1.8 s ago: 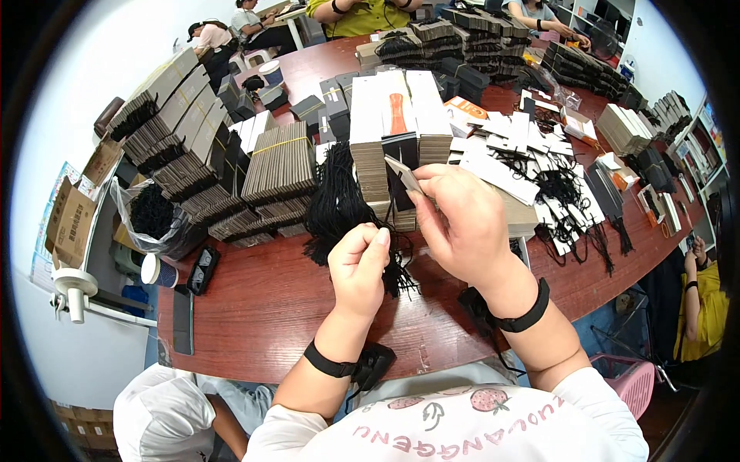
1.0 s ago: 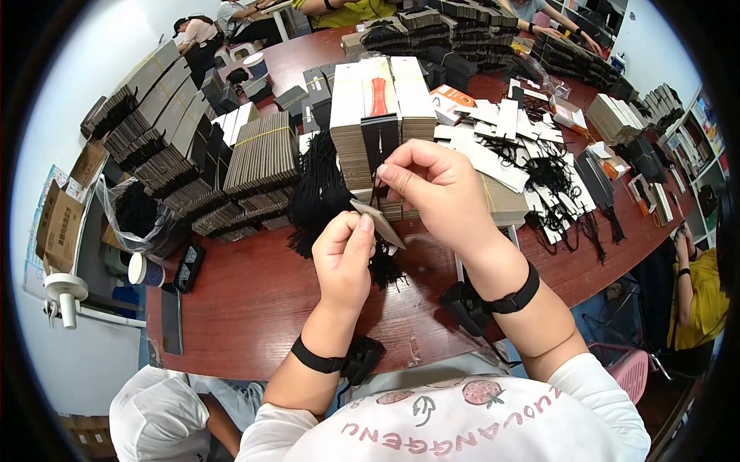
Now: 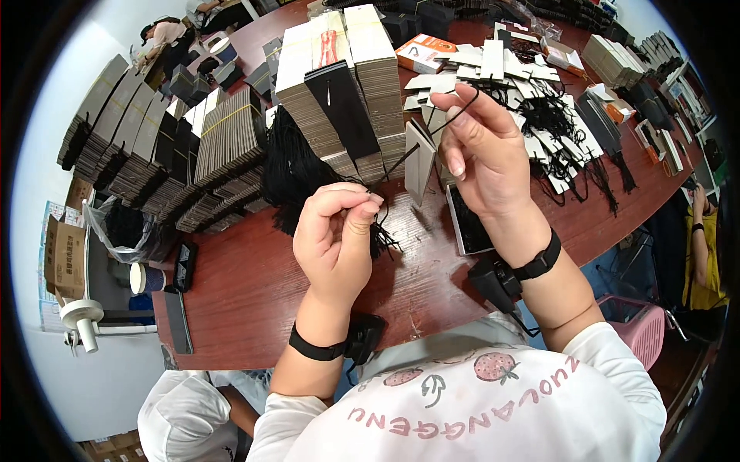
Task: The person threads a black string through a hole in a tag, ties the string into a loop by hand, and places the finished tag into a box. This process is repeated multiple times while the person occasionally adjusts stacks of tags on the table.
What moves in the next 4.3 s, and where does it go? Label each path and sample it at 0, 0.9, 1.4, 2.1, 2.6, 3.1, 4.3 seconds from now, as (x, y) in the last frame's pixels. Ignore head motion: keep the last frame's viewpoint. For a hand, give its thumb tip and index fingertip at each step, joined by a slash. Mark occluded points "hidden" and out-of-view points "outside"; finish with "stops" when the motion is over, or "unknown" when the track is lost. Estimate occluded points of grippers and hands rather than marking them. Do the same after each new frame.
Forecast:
grey and white paper tag: (419, 162) (405, 198) (407, 200) (391, 199) (426, 197) (500, 64) (496, 65)
black string loop: (421, 141) (412, 168) (435, 169) (420, 186) (457, 147) (555, 79) hidden
black string loop: hidden hidden hidden hidden hidden (392, 219) (391, 203)
left hand: (367, 203)/(359, 195) (426, 220)/(403, 176) (423, 221)/(408, 178) (408, 211)/(395, 175) (407, 215)/(389, 177) (399, 219)/(394, 208) (383, 190)/(376, 182)
right hand: (462, 115)/(449, 88) (428, 158)/(413, 150) (476, 117)/(459, 112) (438, 179)/(447, 193) (448, 163)/(462, 176) (549, 75)/(559, 68) (397, 194)/(394, 186)

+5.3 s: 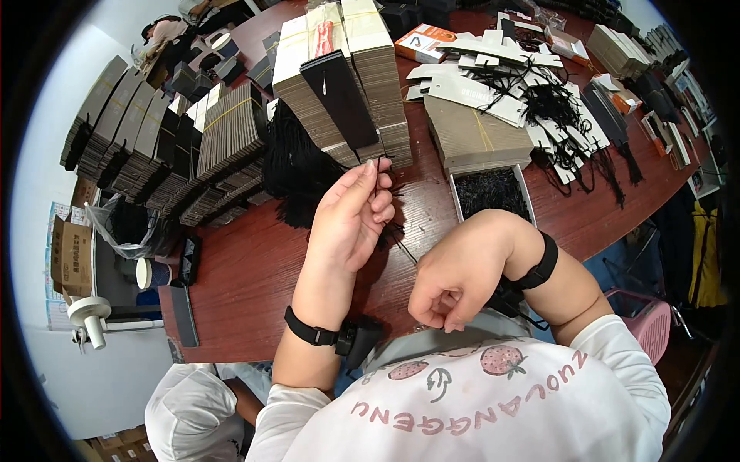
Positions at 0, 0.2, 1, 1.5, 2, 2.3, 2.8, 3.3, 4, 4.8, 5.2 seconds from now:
black string loop: (391, 219) (387, 153) (397, 163) (390, 164) (393, 161) (394, 159) (392, 161) (386, 169) (395, 167) (399, 166) (403, 173)
small black safety pin: hidden hidden hidden hidden hidden hidden hidden hidden (415, 149) (403, 170) (407, 165)
left hand: (367, 164)/(386, 166) (366, 167)/(381, 171) (381, 175)/(388, 176) (370, 175)/(387, 160) (381, 177)/(391, 166) (385, 180)/(396, 170) (382, 176)/(390, 173) (376, 183)/(384, 180) (388, 181)/(396, 177) (387, 179)/(398, 177) (396, 185)/(404, 184)
right hand: (452, 333)/(451, 321) (421, 288)/(420, 282) (408, 149)/(408, 136) (394, 169)/(390, 138) (397, 164)/(387, 135) (399, 164)/(389, 138) (479, 198)/(473, 193) (469, 202)/(469, 199) (426, 141)/(426, 149) (409, 167)/(395, 161) (409, 167)/(401, 166)

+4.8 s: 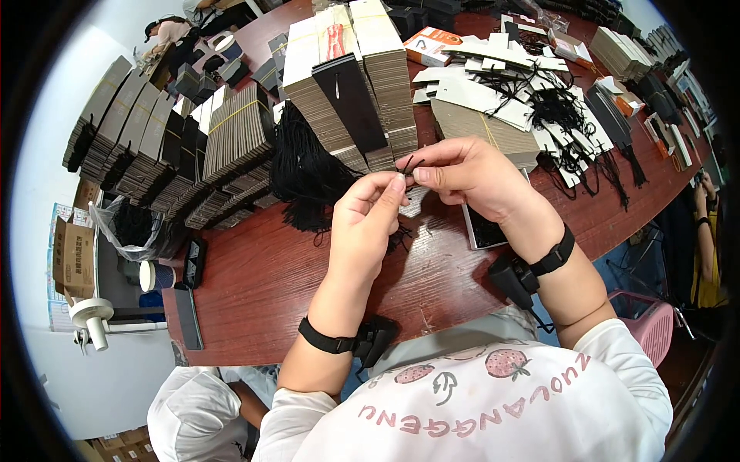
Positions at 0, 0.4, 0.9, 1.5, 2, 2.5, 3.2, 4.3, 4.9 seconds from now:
black string loop: (408, 170) (413, 176) (414, 203) (407, 182) (409, 173) (415, 168) (416, 170) (413, 199) (412, 195)
small black safety pin: (413, 173) (416, 168) (416, 200) (404, 195) (406, 180) (407, 181) (405, 182) (404, 193) (402, 191)
left hand: (397, 182)/(407, 180) (405, 188)/(413, 187) (398, 198)/(406, 200) (384, 177)/(378, 170) (395, 183)/(394, 180) (401, 192)/(401, 179) (384, 179)/(395, 178) (390, 183)/(393, 188) (392, 182)/(397, 188)
right hand: (418, 170)/(404, 164) (419, 171)/(410, 169) (431, 183)/(425, 181) (415, 191)/(419, 185) (415, 174)/(419, 171) (420, 170)/(433, 167) (418, 183)/(428, 179) (421, 182)/(420, 182) (417, 184)/(414, 184)

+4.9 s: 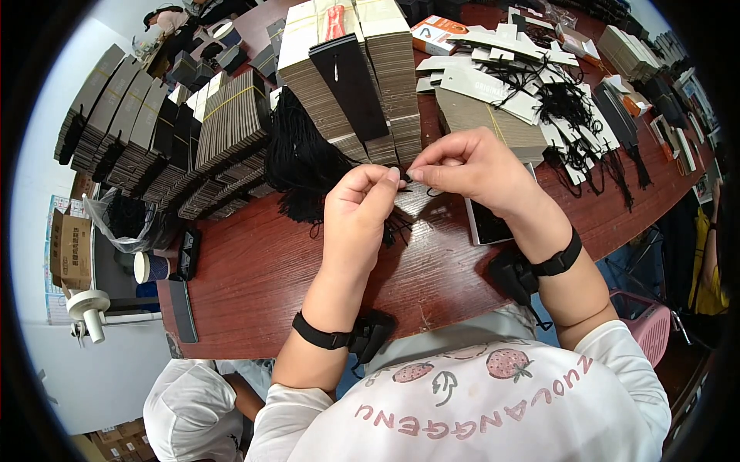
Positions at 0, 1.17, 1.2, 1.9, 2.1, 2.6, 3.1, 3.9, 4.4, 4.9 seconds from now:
black string loop: (414, 187) (415, 194) (421, 195) (423, 197) (419, 195) (417, 173) (414, 173) stops
grey and white paper tag: hidden hidden hidden hidden hidden hidden (480, 82) (484, 85) (495, 92) (445, 54)
long white paper tag: (490, 92) (490, 92) (490, 92) (490, 92) (490, 92) (488, 91) (475, 106) (508, 126) stops
left hand: (394, 173)/(398, 180) (394, 173)/(404, 177) (400, 174)/(410, 178) (408, 180)/(441, 185) (403, 175)/(430, 191) (421, 186)/(428, 206) (420, 186)/(429, 206) (422, 185)/(428, 205) (423, 186)/(430, 205) (418, 183)/(428, 188)
right hand: (420, 176)/(416, 175) (417, 213)/(420, 204) (417, 215)/(420, 205) (425, 218)/(431, 202) (433, 199)/(442, 182) (495, 103)/(509, 85) (490, 112)/(497, 105) (505, 93)/(506, 87) (511, 101)/(512, 78) (474, 73)/(469, 61)

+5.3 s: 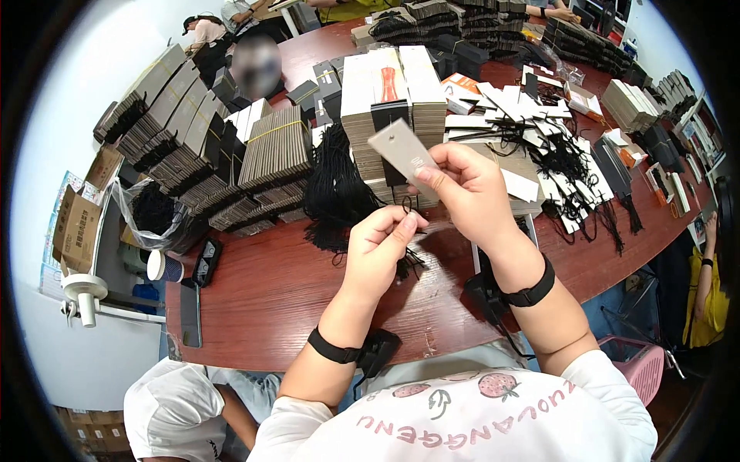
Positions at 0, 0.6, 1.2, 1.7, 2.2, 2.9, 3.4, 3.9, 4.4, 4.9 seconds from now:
black string loop: (410, 204) (388, 140) (388, 168) (388, 164) (387, 164) (387, 178) (398, 179) (436, 169) (445, 207) (430, 204)
grey and white paper tag: (407, 155) (407, 154) (384, 153) (378, 158) (376, 163) (382, 200) (392, 209) (431, 185) (441, 229) (436, 236)
left hand: (411, 217)/(423, 223) (387, 155)/(404, 167) (379, 195)/(396, 217) (381, 195)/(396, 217) (377, 198)/(390, 227) (374, 202)/(381, 230) (379, 205)/(390, 225) (395, 204)/(411, 212) (415, 239)/(418, 225) (448, 256)/(410, 190)
right hand: (418, 174)/(416, 171) (417, 163)/(414, 163) (404, 151)/(394, 103) (411, 154)/(400, 120) (399, 160)/(398, 137) (389, 161)/(389, 163) (400, 157)/(413, 172) (492, 142)/(465, 120) (445, 201)/(430, 188) (439, 210)/(425, 194)

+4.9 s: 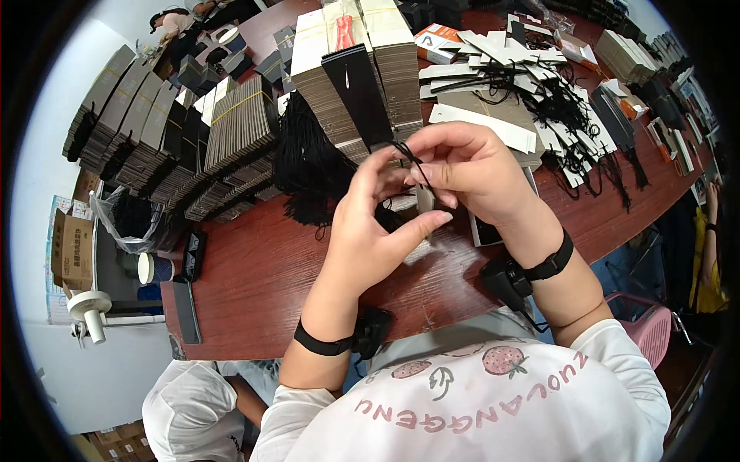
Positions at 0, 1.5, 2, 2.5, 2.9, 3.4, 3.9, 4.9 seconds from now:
black string loop: (413, 162) (434, 156) (464, 142) (447, 155) (440, 151) (430, 149) (421, 165) hidden
grey and white paper tag: (423, 199) (428, 214) (422, 192) (412, 187) (416, 187) (406, 184) (397, 184) (512, 48)
left hand: (439, 220)/(388, 148) (437, 216)/(421, 173) (432, 210)/(419, 165) (420, 200)/(409, 155) (424, 206)/(418, 160) (416, 198)/(404, 156) (404, 198)/(403, 155) (400, 203)/(389, 196)
right hand: (423, 167)/(404, 150) (445, 134)/(429, 126) (493, 102)/(461, 100) (438, 170)/(433, 177) (440, 166)/(442, 179) (430, 161)/(433, 175) (435, 131)/(436, 126) (573, 64)/(572, 62)

